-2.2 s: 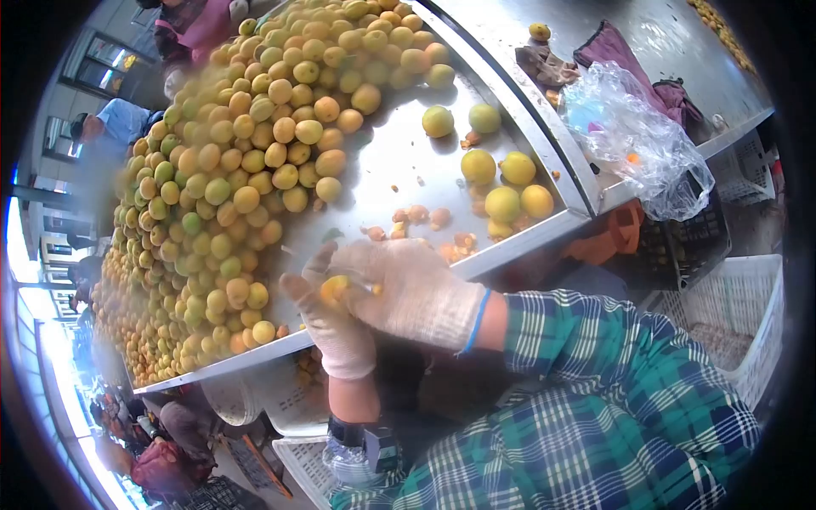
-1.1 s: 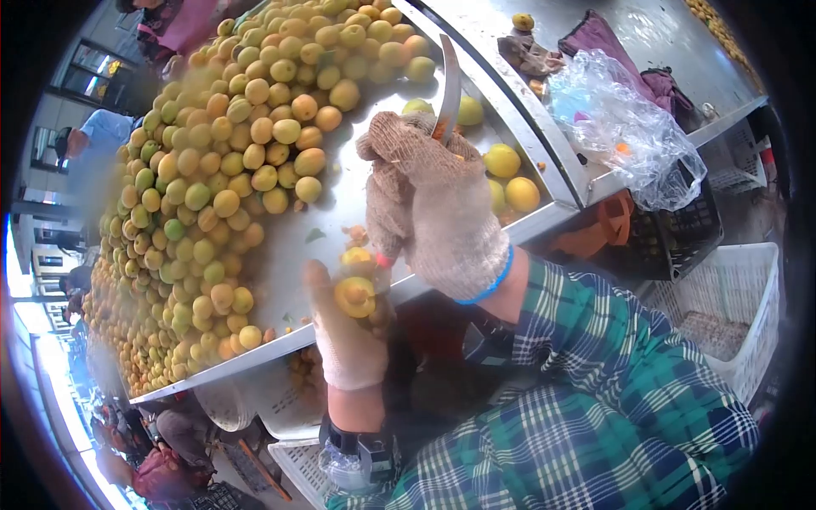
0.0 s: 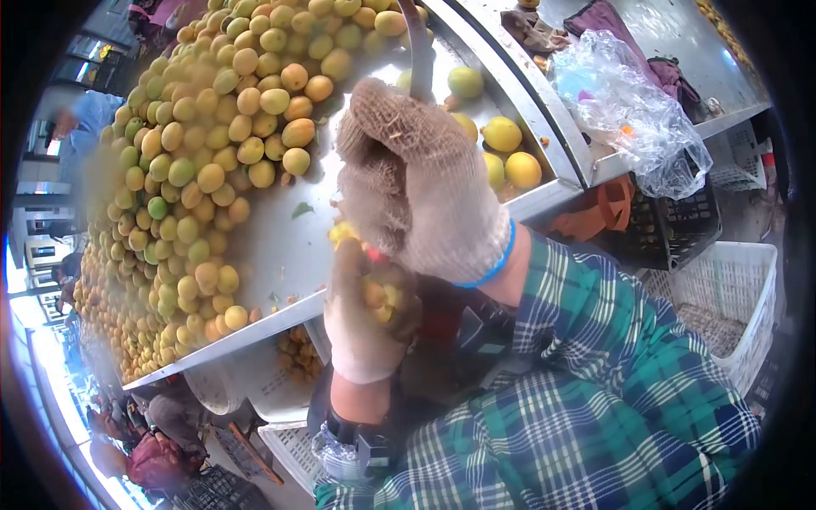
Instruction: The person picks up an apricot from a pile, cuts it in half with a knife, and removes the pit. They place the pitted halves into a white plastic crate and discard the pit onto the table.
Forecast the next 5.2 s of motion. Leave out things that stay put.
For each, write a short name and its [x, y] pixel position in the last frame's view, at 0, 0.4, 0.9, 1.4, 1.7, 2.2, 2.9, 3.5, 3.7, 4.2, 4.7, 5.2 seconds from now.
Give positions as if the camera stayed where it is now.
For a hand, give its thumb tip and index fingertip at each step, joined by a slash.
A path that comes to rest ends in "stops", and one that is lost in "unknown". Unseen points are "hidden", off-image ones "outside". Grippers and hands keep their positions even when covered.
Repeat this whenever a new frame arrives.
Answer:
curved knife with red handle: [418, 83] [413, 90] [405, 145] [425, 192] [327, 260] [331, 245] [331, 252] hidden hidden hidden [410, 145] [466, 104]
yellow-orange apricot: [380, 300] [384, 310] [387, 329] [309, 289] [312, 287] [316, 284] [306, 292] hidden hidden hidden hidden hidden
left hand: [405, 291]/[364, 238] [360, 251]/[393, 276] [349, 258]/[380, 299] [251, 290]/[314, 259] [277, 301]/[313, 264] [267, 280]/[325, 261] [255, 296]/[289, 251] [255, 245]/[275, 239] [313, 235]/[308, 229] [300, 240]/[282, 244] [205, 383]/[213, 374] [236, 255]/[241, 243]
right hand: [370, 94]/[357, 149] [380, 91]/[366, 148] [394, 100]/[375, 157] [369, 131]/[369, 138] [313, 283]/[322, 281] [329, 286]/[353, 311] [310, 289]/[347, 320] [405, 224]/[402, 206] [398, 194]/[402, 176] [392, 159]/[409, 145] [374, 116]/[367, 98] [453, 59]/[444, 69]

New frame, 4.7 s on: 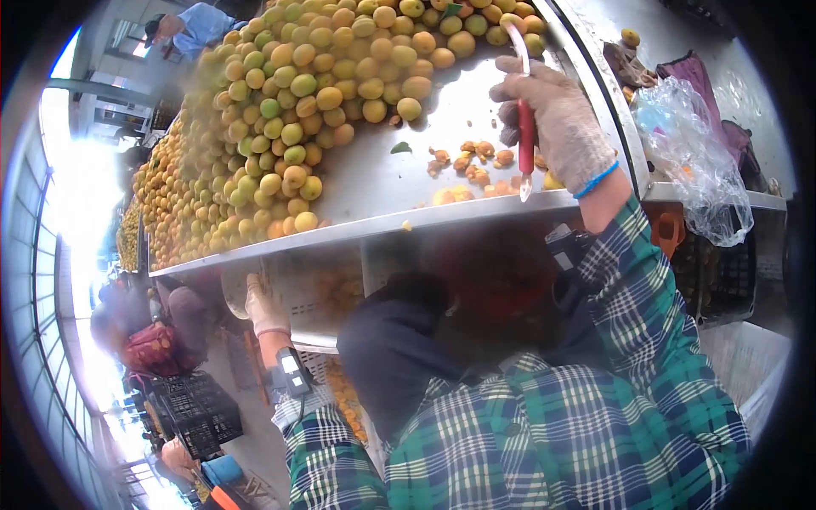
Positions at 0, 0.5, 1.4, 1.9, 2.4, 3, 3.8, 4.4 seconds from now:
curved knife with red handle: [524, 108] [566, 98] [494, 93] [442, 130] [435, 144] [435, 169] [424, 179] [422, 167]
yellow-green apricot: hidden hidden [428, 126] [423, 153] [426, 170] [423, 182] [389, 166] [400, 156]
left hand: [249, 275]/[259, 272] [351, 153]/[354, 150] [430, 116]/[437, 111] [392, 126]/[436, 142] [392, 141]/[433, 156] [404, 151]/[428, 166] [346, 142]/[399, 150] [360, 142]/[414, 139]
right hand: [507, 79]/[501, 69] [564, 64]/[556, 69] [495, 118]/[495, 97] [453, 162]/[461, 109] [460, 179]/[456, 128] [436, 198]/[442, 165] [422, 197]/[444, 149] [419, 182]/[443, 148]

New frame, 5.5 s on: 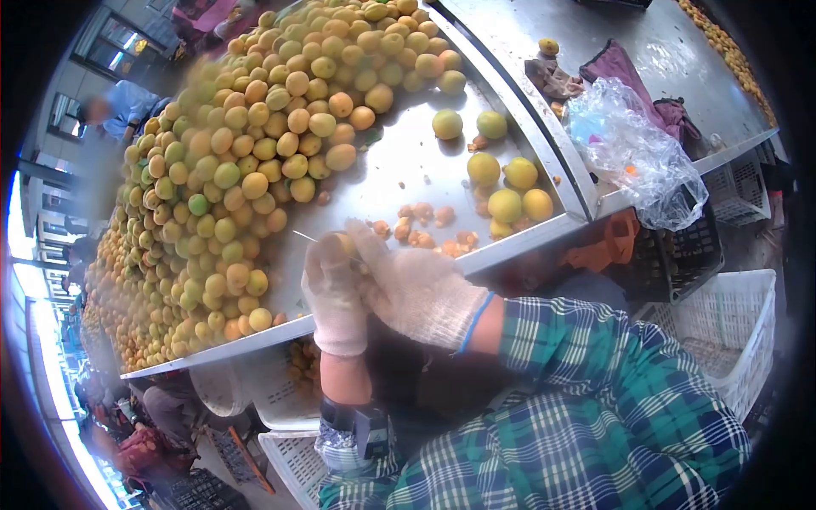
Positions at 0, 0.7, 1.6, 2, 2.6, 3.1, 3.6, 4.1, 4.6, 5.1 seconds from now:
curved knife with red handle: [314, 241] [351, 279] [358, 277] [372, 282] [375, 265] [397, 292] [364, 254] [371, 239] [359, 268] [363, 299]
yellow-green apricot: [338, 250] [323, 267] [373, 272] [358, 264] [378, 267] [402, 286] [354, 243] [341, 242] [335, 265] [340, 264]
left hand: [324, 239]/[356, 241] [315, 256]/[327, 232] [401, 264]/[382, 256] [351, 258]/[365, 236] [408, 265]/[387, 242] [430, 290]/[401, 257] [337, 256]/[351, 224] [300, 242]/[346, 216] [298, 264]/[344, 239] [296, 257]/[351, 241]
right hand: [368, 282]/[362, 230] [359, 293]/[353, 229] [388, 308]/[389, 301] [389, 289]/[390, 270] [377, 286]/[363, 259] [414, 316]/[410, 296] [389, 273]/[397, 254] [389, 259]/[407, 245] [363, 289]/[384, 267] [363, 275]/[380, 318]

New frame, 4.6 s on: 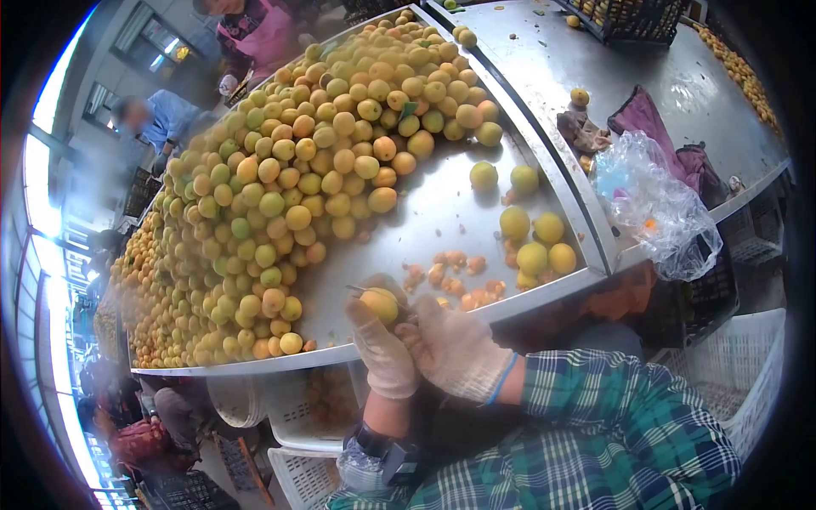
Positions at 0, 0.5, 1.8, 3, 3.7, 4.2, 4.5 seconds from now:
curved knife with red handle: [398, 310] [401, 339] [446, 315] [419, 325] [456, 268] [520, 234] [523, 229]
yellow-green apricot: [377, 306] [382, 306] [408, 295] [401, 312] [383, 283] [413, 286] [406, 290]
left hand: [346, 304]/[386, 283] [344, 297]/[392, 285] [383, 303]/[411, 269] [373, 278]/[411, 284] [350, 278]/[385, 258] [393, 279]/[405, 266] [376, 273]/[401, 265]
right hand: [400, 329]/[420, 311] [403, 318]/[414, 356] [419, 309]/[421, 316] [402, 337]/[412, 320] [427, 259]/[422, 265] [523, 169]/[507, 178] [298, 311]/[300, 274]

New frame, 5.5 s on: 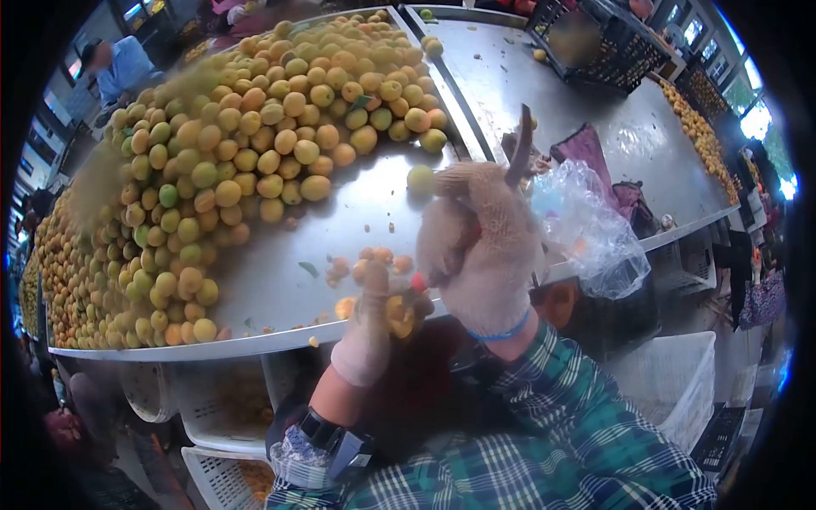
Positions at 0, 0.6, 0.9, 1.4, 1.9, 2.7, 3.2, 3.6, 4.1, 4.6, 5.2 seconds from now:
curved knife with red handle: [500, 191] [533, 181] [518, 187] [463, 201] [484, 197] [453, 233] [436, 271] [358, 270] [338, 279] [400, 248] [464, 218]
yellow-green apricot: [399, 316] [416, 317] [407, 319] [407, 335] [395, 304] [415, 331] [356, 294] [334, 294] [309, 294] [186, 340] hidden
left hand: [360, 263]/[421, 290] [393, 264]/[426, 292] [417, 288]/[409, 271] [394, 275]/[422, 299] [366, 262]/[409, 292] [395, 274]/[440, 307] [349, 289]/[359, 280] [331, 295]/[346, 281] [267, 278]/[324, 275] [163, 318]/[176, 310] [220, 274]/[208, 272]
right hand: [488, 170]/[440, 185] [524, 167]/[471, 181] [509, 171]/[457, 194] [474, 166]/[449, 185] [490, 168]/[455, 193] [475, 176]/[460, 196] [425, 188]/[419, 225] [332, 286]/[344, 308] [331, 309]/[325, 292] [384, 243]/[380, 234] [450, 196]/[445, 181]

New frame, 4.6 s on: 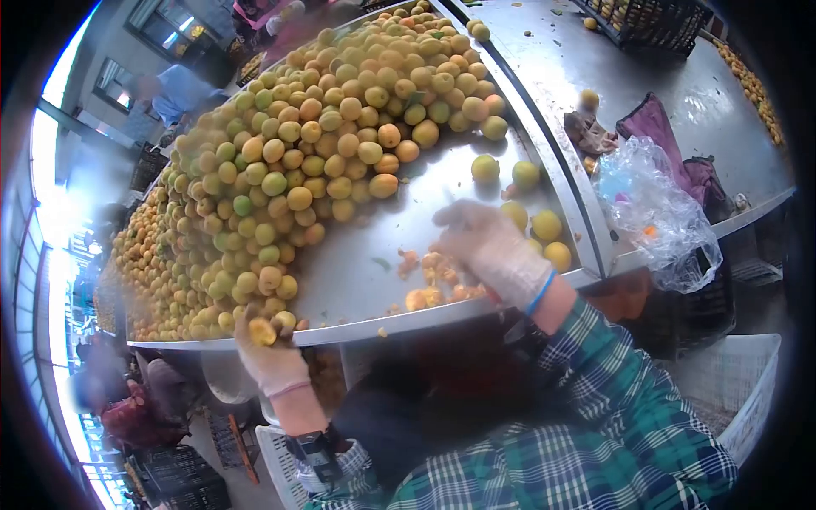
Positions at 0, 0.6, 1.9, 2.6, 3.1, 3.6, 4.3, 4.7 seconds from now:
curved knife with red handle: [454, 245] [519, 210] [435, 220] [392, 264] [404, 273] [401, 285] [392, 280] [394, 285]
small orange apricot: hidden hidden [397, 242] [380, 282] [388, 288] [365, 272] [364, 270] [366, 264]
left hand: [240, 314]/[252, 306] [293, 273]/[283, 271] [366, 221]/[402, 218] [348, 265]/[394, 263] [367, 267]/[397, 276] [327, 258]/[369, 255] [341, 262]/[371, 255] [335, 257]/[380, 249]
right hand: [441, 240]/[440, 230] [501, 190]/[498, 173] [434, 243]/[433, 208] [401, 292]/[405, 238] [404, 300]/[406, 262] [396, 304]/[418, 244] [391, 301]/[408, 249] [391, 298]/[408, 246]

